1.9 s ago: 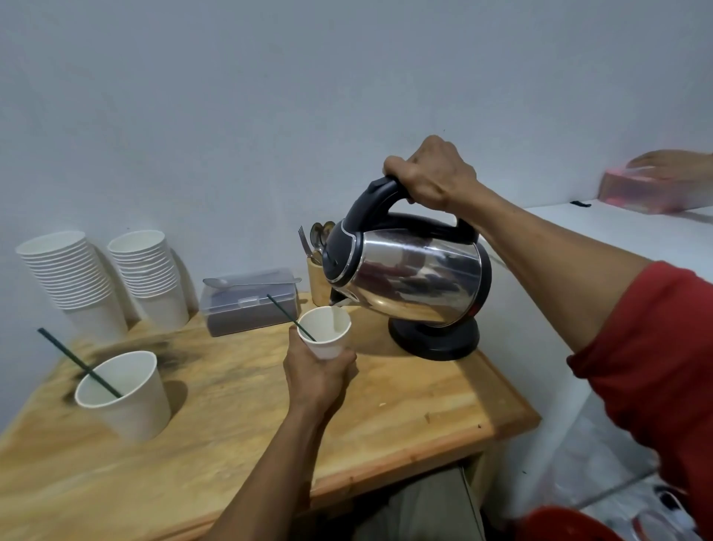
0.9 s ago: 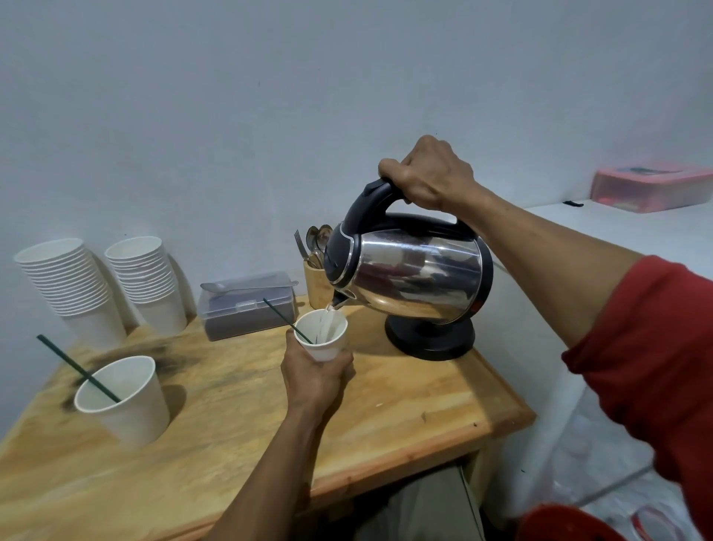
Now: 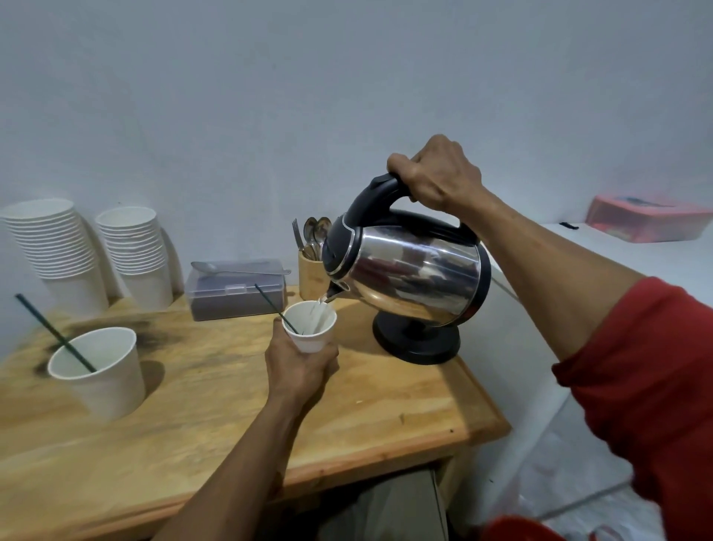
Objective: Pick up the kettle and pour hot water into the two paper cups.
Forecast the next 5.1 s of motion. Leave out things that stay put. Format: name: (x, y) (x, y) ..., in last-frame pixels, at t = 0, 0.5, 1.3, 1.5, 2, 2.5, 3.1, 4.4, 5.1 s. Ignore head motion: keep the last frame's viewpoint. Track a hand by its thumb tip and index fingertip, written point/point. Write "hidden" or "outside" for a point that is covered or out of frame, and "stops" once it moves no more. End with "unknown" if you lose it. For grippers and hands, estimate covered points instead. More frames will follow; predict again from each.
steel electric kettle with black handle: (408, 265) (409, 266) (414, 270) (396, 268) (221, 287) (198, 279) (184, 285) stops
white paper cup: (310, 328) (310, 328) (316, 323) (302, 341) stops
white paper cup: (101, 373) (101, 373) (101, 373) (101, 373) (86, 375) (98, 360) (88, 359) stops
left hand: (339, 345)/(304, 314) (340, 334)/(300, 315) (344, 347)/(307, 313) (320, 366)/(275, 321) (114, 394)/(26, 392) (141, 375)/(67, 348) (123, 378)/(78, 351) (127, 369)/(85, 346) (122, 359)/(82, 341)
right hand: (392, 160)/(415, 187) (394, 158)/(413, 188) (441, 158)/(444, 191) (432, 140)/(433, 176) (240, 112)/(249, 160) (166, 132)/(212, 175) (129, 152)/(179, 176) (116, 142)/(169, 166) (119, 145)/(172, 169)

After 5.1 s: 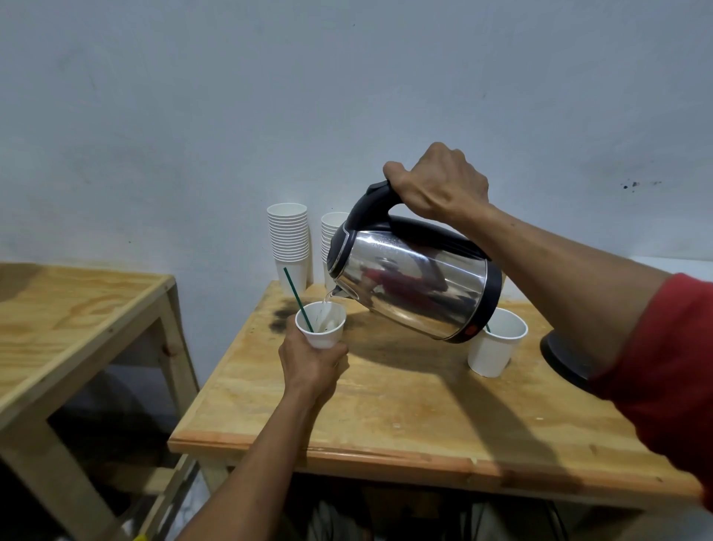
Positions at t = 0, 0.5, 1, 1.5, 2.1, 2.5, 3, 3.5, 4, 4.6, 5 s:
steel electric kettle with black handle: (414, 274) (416, 274) (416, 276) (416, 278) (411, 268) (462, 264) (531, 265) (605, 238) (626, 272) (621, 299) (616, 305)
white paper cup: (497, 342) (497, 342) (497, 342) (497, 342) (497, 342) (497, 342) (497, 342) (497, 342) (500, 332) (482, 327) (480, 328)
white paper cup: (321, 325) (321, 325) (321, 325) (322, 324) (323, 325) (365, 321) (375, 323) stops
left hand: (350, 329)/(317, 311) (353, 335)/(321, 311) (352, 329)/(320, 309) (354, 334)/(321, 311) (348, 343)/(313, 313) (389, 343)/(358, 311) (402, 343)/(364, 314) (466, 356)/(414, 332) (527, 359)/(482, 314) (506, 347)/(466, 312) (504, 348)/(464, 311)
right hand: (395, 165)/(424, 184) (395, 162)/(424, 183) (396, 165)/(426, 186) (402, 166)/(429, 189) (441, 153)/(442, 190) (527, 147)/(519, 182) (645, 152)/(628, 186) outside outside outside outside

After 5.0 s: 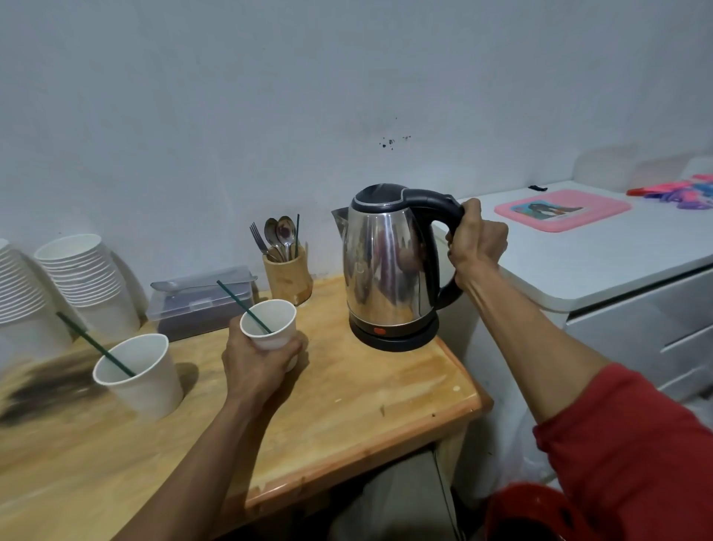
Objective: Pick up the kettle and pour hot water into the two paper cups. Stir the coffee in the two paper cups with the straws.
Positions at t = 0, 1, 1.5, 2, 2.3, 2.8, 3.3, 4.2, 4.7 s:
steel electric kettle with black handle: (392, 262) (418, 257) stops
white paper cup: (271, 327) (267, 326) (265, 328) (259, 321) stops
thin green straw: (244, 307) (244, 307) (239, 304) (242, 299) (261, 300) (250, 297) (245, 295) (250, 299) (247, 294)
left hand: (300, 339)/(255, 313) (299, 339)/(259, 317) (299, 335)/(262, 307) (294, 328)/(270, 300) (293, 325)/(265, 300) stops
right hand: (469, 201)/(448, 235) (310, 222)/(302, 208) (216, 298)/(233, 301) (240, 278)/(246, 288) (256, 280)/(260, 291) (248, 283)/(251, 292) (248, 276)/(247, 286) (250, 279)/(252, 289) (246, 272)/(246, 281)

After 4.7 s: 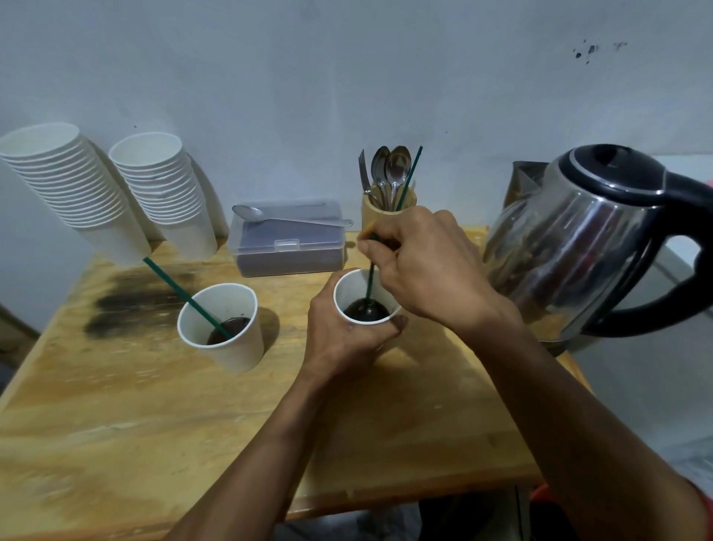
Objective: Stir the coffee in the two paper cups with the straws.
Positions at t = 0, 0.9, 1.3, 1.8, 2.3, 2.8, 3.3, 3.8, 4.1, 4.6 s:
white paper cup: (367, 303) (364, 303) (365, 303) (369, 303) (340, 302) stops
thin green straw: (370, 279) (368, 283) (363, 281) (400, 271) (370, 269) (327, 266) stops
thin green straw: (185, 296) (185, 296) (185, 296) (185, 296) (185, 296) (174, 291) (193, 302) (211, 305) (214, 312) (190, 305)
left hand: (407, 320)/(371, 273) (406, 319)/(372, 271) (406, 320)/(370, 271) (414, 324)/(367, 264) (227, 289)/(147, 247) (265, 356)/(221, 297) (262, 341)/(225, 285) stops
right hand: (361, 236)/(358, 245) (358, 244)/(358, 254) (355, 243)/(355, 257) (389, 240)/(398, 238) (312, 205)/(309, 185) (159, 287)/(176, 281) (202, 264)/(210, 279) (209, 267)/(223, 284) (216, 269)/(223, 280) (193, 269)/(209, 288)

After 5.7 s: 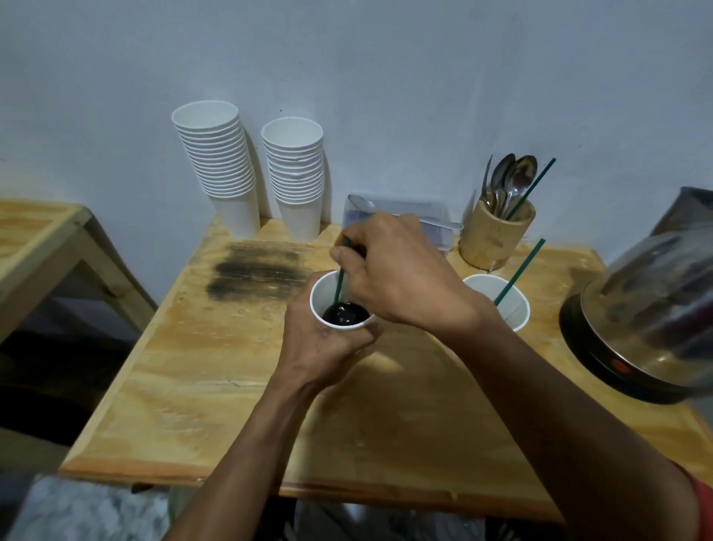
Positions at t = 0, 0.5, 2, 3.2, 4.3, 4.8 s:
thin green straw: (340, 279) (359, 304) (343, 283) (342, 278) (367, 273) (371, 271)
right hand: (341, 249)/(346, 266) (355, 253)/(355, 259) (333, 253)/(341, 269) (340, 244)/(342, 261) (373, 242)/(379, 255) (373, 249)/(378, 241)

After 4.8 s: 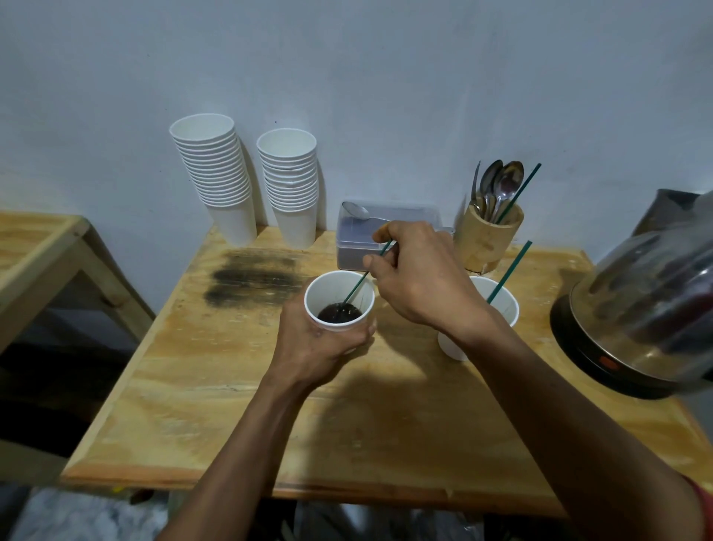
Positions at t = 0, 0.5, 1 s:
thin green straw: (365, 274) (367, 274) (370, 291)
left hand: (375, 333)/(352, 286) (372, 333)/(352, 288) (376, 354)/(306, 266)
right hand: (367, 253)/(372, 245) (365, 253)/(374, 225) (356, 269)/(401, 175)

